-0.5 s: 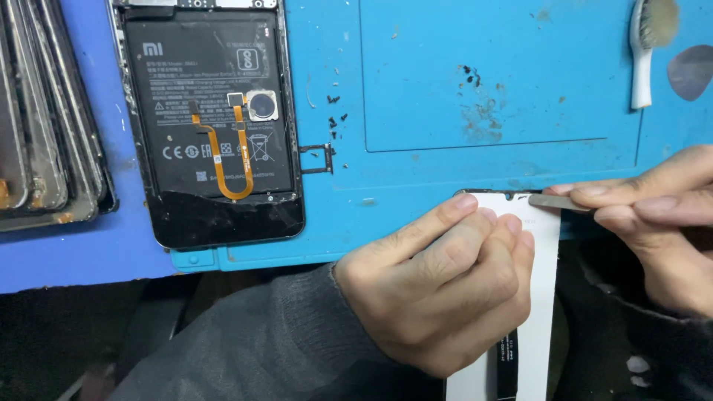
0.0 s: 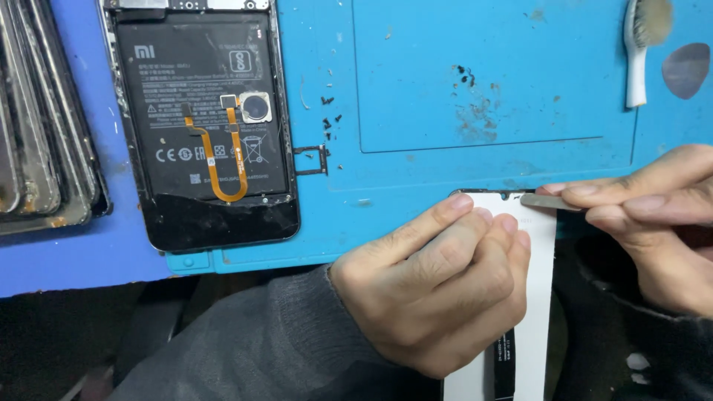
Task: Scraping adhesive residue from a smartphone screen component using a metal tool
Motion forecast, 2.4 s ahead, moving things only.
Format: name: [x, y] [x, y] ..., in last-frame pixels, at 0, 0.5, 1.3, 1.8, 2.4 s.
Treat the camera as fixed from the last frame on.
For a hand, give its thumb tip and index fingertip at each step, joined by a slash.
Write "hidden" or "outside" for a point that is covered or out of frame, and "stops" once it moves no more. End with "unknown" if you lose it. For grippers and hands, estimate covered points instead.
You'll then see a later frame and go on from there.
metal scalpel scraper tool: [568, 204] [564, 204] [564, 203] [623, 163] [597, 169]
white-backed smartphone screen panel: [531, 310] [530, 308] [530, 309] [531, 316] [528, 333]
left hand: [506, 270]/[522, 239] [502, 262]/[519, 239] [506, 261]/[517, 237] [514, 257]/[520, 242] [513, 277]/[521, 251]
right hand: [608, 210]/[622, 206] [603, 211]/[620, 208] [598, 205]/[600, 207] [676, 163]/[662, 160] [541, 137]/[572, 139]

